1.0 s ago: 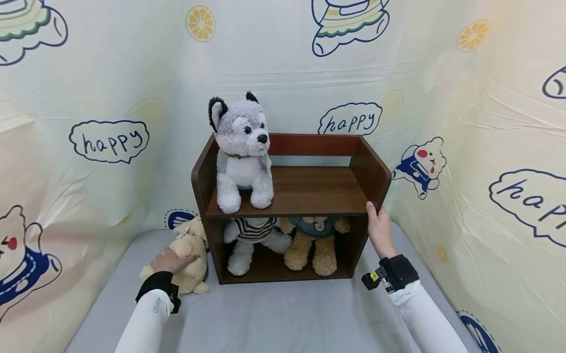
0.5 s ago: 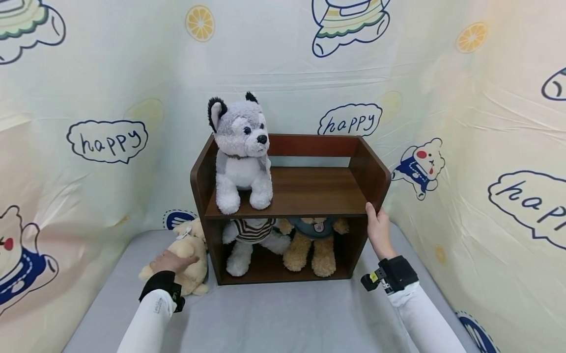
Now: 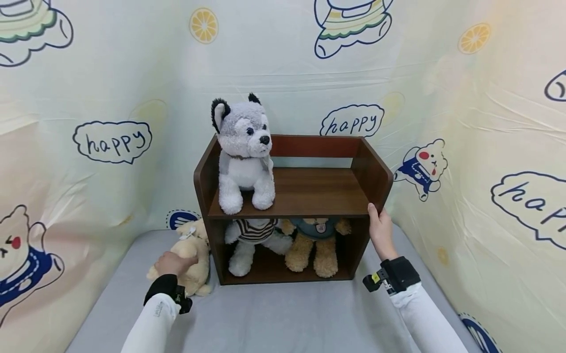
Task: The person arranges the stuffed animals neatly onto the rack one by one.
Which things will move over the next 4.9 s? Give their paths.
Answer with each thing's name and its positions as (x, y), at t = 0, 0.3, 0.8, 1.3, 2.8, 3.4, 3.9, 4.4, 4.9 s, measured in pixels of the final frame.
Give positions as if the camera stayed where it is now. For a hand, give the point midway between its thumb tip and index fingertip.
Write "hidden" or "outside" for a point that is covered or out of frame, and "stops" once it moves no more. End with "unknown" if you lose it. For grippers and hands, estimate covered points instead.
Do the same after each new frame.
cream plush puppy: (187, 258) (187, 257) (183, 250) (178, 241) (156, 248) (153, 252) (160, 251) (185, 249) (222, 240)
left hand: (175, 260) (173, 260) (165, 259) (159, 254) (140, 270) (136, 274) (144, 277) (166, 275) (199, 263)

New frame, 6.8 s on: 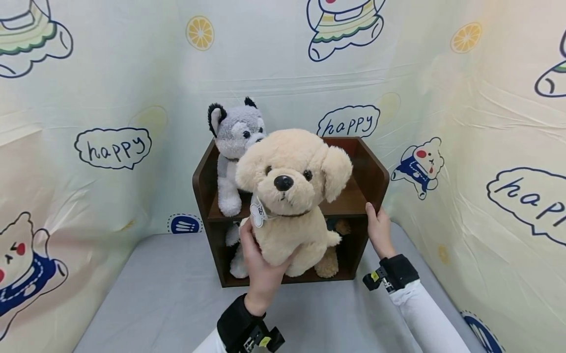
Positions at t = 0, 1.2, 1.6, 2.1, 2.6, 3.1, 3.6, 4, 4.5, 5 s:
cream plush puppy: (292, 203) (310, 172) (309, 169) (308, 169) (309, 168) (310, 168) (312, 166) (316, 166) stops
left hand: (271, 228) (291, 201) (291, 198) (292, 197) (291, 196) (290, 196) (294, 191) (300, 189) (305, 188) (303, 185)

